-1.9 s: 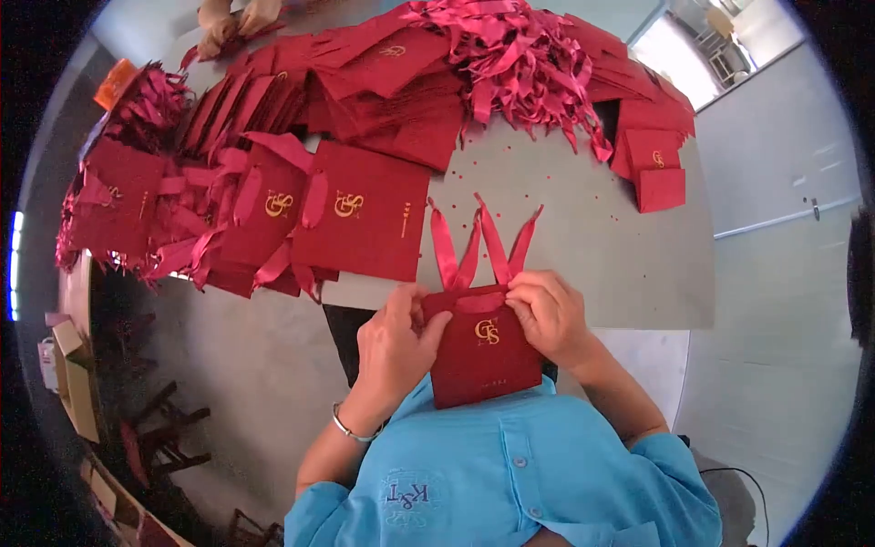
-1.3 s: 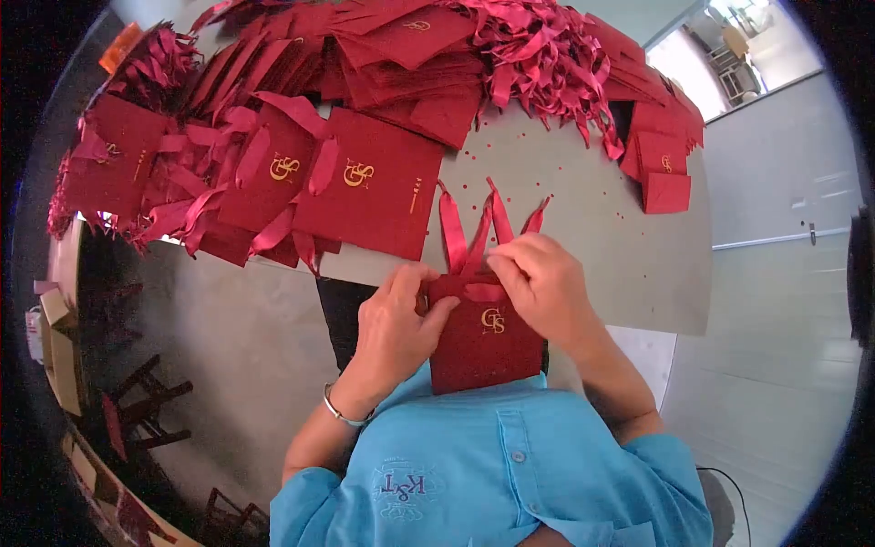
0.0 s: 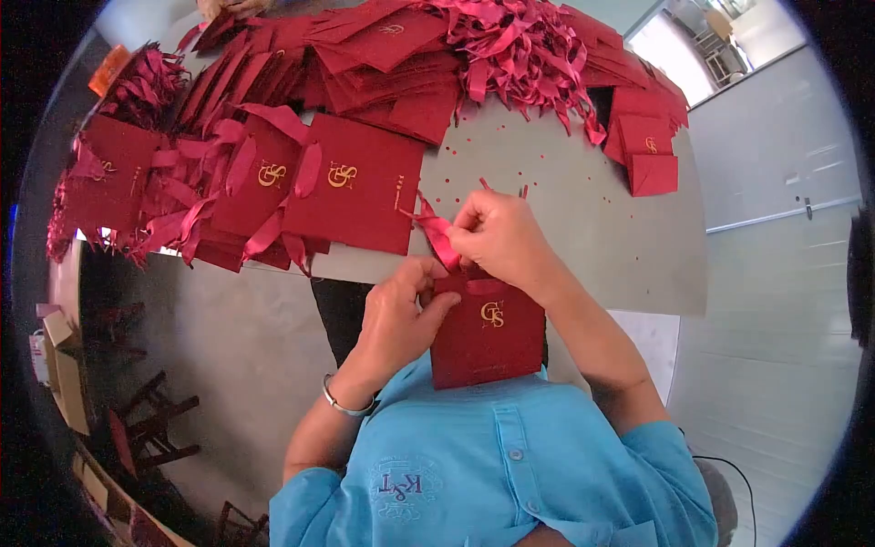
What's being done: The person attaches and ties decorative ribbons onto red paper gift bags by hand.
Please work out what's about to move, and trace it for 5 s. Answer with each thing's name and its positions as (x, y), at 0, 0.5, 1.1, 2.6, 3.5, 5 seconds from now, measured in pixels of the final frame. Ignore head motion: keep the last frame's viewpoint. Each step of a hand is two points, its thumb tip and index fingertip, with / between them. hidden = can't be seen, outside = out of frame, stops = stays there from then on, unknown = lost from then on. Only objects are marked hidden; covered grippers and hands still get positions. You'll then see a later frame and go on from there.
red gift bag with ribbon handles: (487, 330) (485, 329) (491, 321) (492, 362) stops
left hand: (450, 298)/(434, 272) (455, 296)/(439, 271) (465, 316)/(446, 309) (456, 341)/(460, 324) (455, 349)/(457, 330) (452, 355)/(454, 330)
right hand: (451, 231)/(462, 230) (492, 239)/(498, 224) (517, 255)/(516, 250) (526, 249)/(533, 248) (517, 259)/(530, 247) (452, 230)/(459, 219)

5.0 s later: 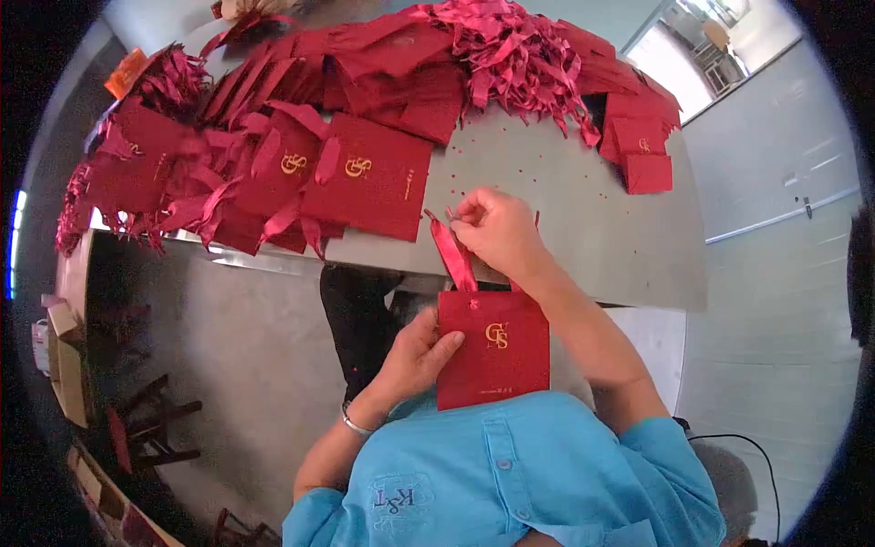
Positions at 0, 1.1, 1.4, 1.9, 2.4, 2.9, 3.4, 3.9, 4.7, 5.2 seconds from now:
red gift bag with ribbon handles: (494, 347) (237, 104) (213, 74) (139, 159) (140, 164) (133, 166) (135, 165) (131, 159) (135, 151) (145, 155)
left hand: (457, 337)/(459, 315) (186, 157)/(191, 161) (169, 126)/(166, 144) (112, 169)/(107, 170) (117, 184)/(104, 189) (114, 175)/(112, 193) (109, 145)/(73, 152) (117, 115)/(129, 93) (89, 90)/(72, 102) (140, 135)/(119, 110)
right hand: (457, 218)/(464, 209) (544, 231)/(544, 236) stops

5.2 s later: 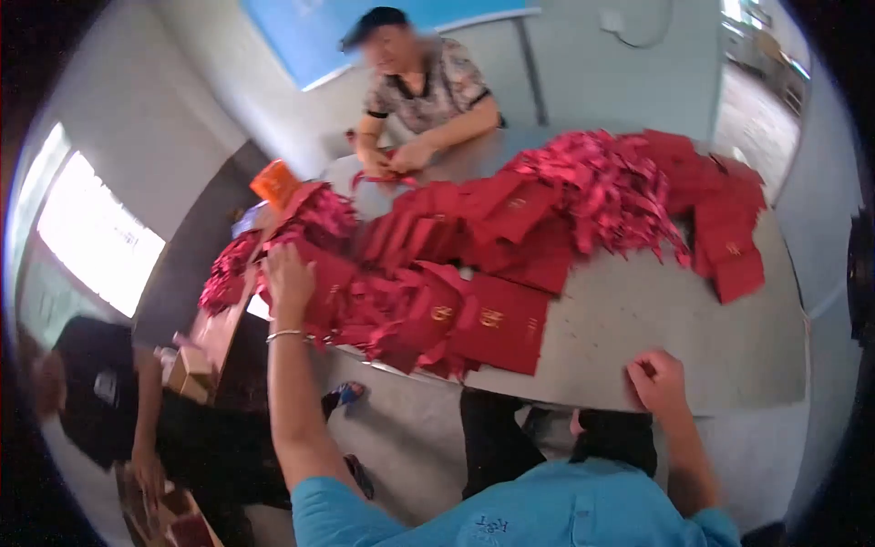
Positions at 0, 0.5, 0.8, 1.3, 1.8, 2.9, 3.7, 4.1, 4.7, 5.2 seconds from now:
red paper gift bag: (734, 261) (734, 261) (734, 261) (727, 267) (665, 306) (665, 319) (658, 340) (641, 360) (656, 374) (649, 357)
left hand: (310, 266)/(289, 243) (477, 273)/(469, 249) (633, 314)/(633, 297) (635, 308)/(637, 299) (634, 282)/(643, 283) (638, 288)/(647, 294) (625, 279)/(626, 267) (642, 314)/(643, 299) (647, 327)/(642, 326) (640, 304)/(632, 310)
right hand: (633, 365)/(638, 365) (631, 364)/(635, 363) (686, 321)/(697, 303) (732, 293)/(719, 266) (645, 344)/(634, 324) (677, 326)/(686, 298) (662, 313)/(667, 298) (647, 327)/(651, 316) (662, 339)/(665, 330) (624, 248)/(623, 240)

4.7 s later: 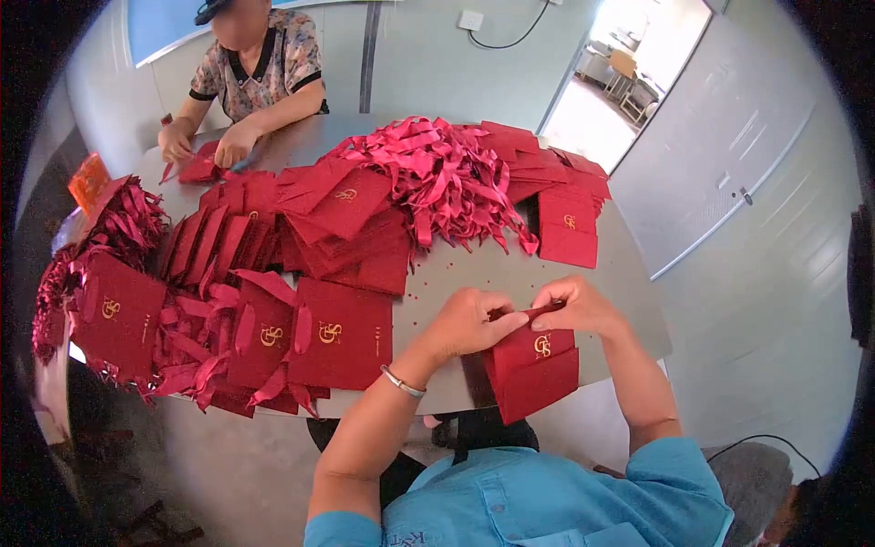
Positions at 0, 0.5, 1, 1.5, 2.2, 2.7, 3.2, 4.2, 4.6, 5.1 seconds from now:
red paper gift bag: (533, 362) (517, 347) (514, 347) (514, 349) (519, 348) (539, 353) (535, 345) (515, 374) (517, 371) (526, 366)
pink satin ribbon: hidden hidden hidden hidden (575, 216) (588, 318) (591, 322) (597, 332) (589, 331) (598, 330)
left hand: (518, 319)/(509, 319) (502, 296)/(491, 303) (506, 294)/(496, 303) (506, 297)/(494, 308) (505, 300)/(498, 307) (511, 308)/(510, 316) (496, 286)/(497, 294) (520, 328)/(516, 328) (515, 326)/(510, 326) (516, 316)/(513, 323)
right hand: (535, 328)/(535, 319) (482, 240)/(479, 232) (430, 206)/(431, 200) (434, 217)/(432, 209) (634, 163)/(629, 158) (564, 279)/(565, 279) (577, 275)/(572, 278) (527, 295)/(526, 297) (521, 294)/(516, 298) (541, 286)/(530, 289)

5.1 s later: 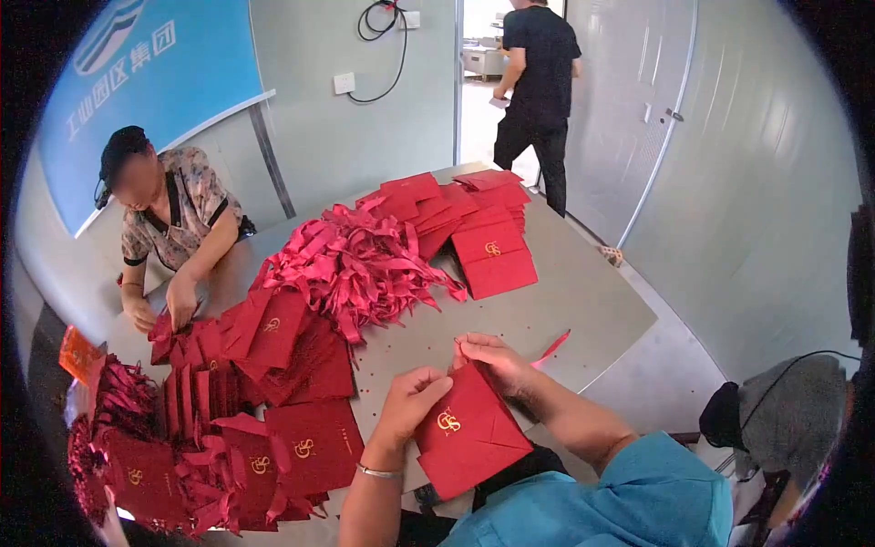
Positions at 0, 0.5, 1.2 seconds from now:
red paper gift bag: (466, 431) (472, 428) (483, 438)
left hand: (449, 382)/(450, 389) (445, 377)/(448, 384) (465, 391)/(459, 397)

